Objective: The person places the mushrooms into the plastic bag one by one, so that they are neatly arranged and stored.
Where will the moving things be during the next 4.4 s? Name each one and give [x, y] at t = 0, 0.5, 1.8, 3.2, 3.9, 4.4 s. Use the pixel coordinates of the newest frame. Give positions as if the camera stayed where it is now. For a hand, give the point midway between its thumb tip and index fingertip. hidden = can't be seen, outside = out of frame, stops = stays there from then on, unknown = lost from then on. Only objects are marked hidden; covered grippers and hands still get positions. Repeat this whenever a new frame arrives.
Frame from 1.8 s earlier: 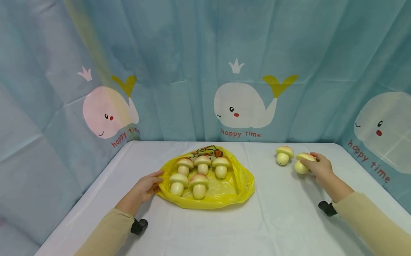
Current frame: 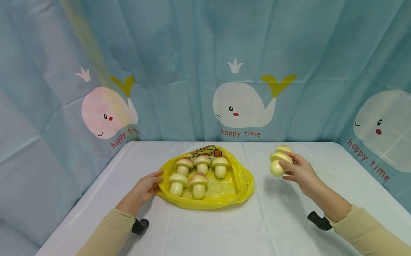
cream toy mushroom with pink-tinted cap: [279, 164] [265, 168] [236, 177] [218, 187] stops
right hand: [280, 157] [266, 162] [233, 171] [214, 180] [237, 171] [260, 161]

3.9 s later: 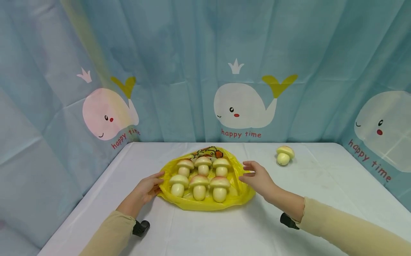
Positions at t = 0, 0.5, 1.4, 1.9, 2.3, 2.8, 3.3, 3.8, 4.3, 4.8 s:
cream toy mushroom with pink-tinted cap: [284, 155] [284, 155] [284, 155] [284, 154] [283, 155] [284, 156] [281, 159] [279, 158] [260, 164] [238, 173]
right hand: [238, 172] [261, 162] [282, 152] [284, 153] [282, 152] [285, 154] [282, 157] [279, 155] [256, 162] [233, 172]

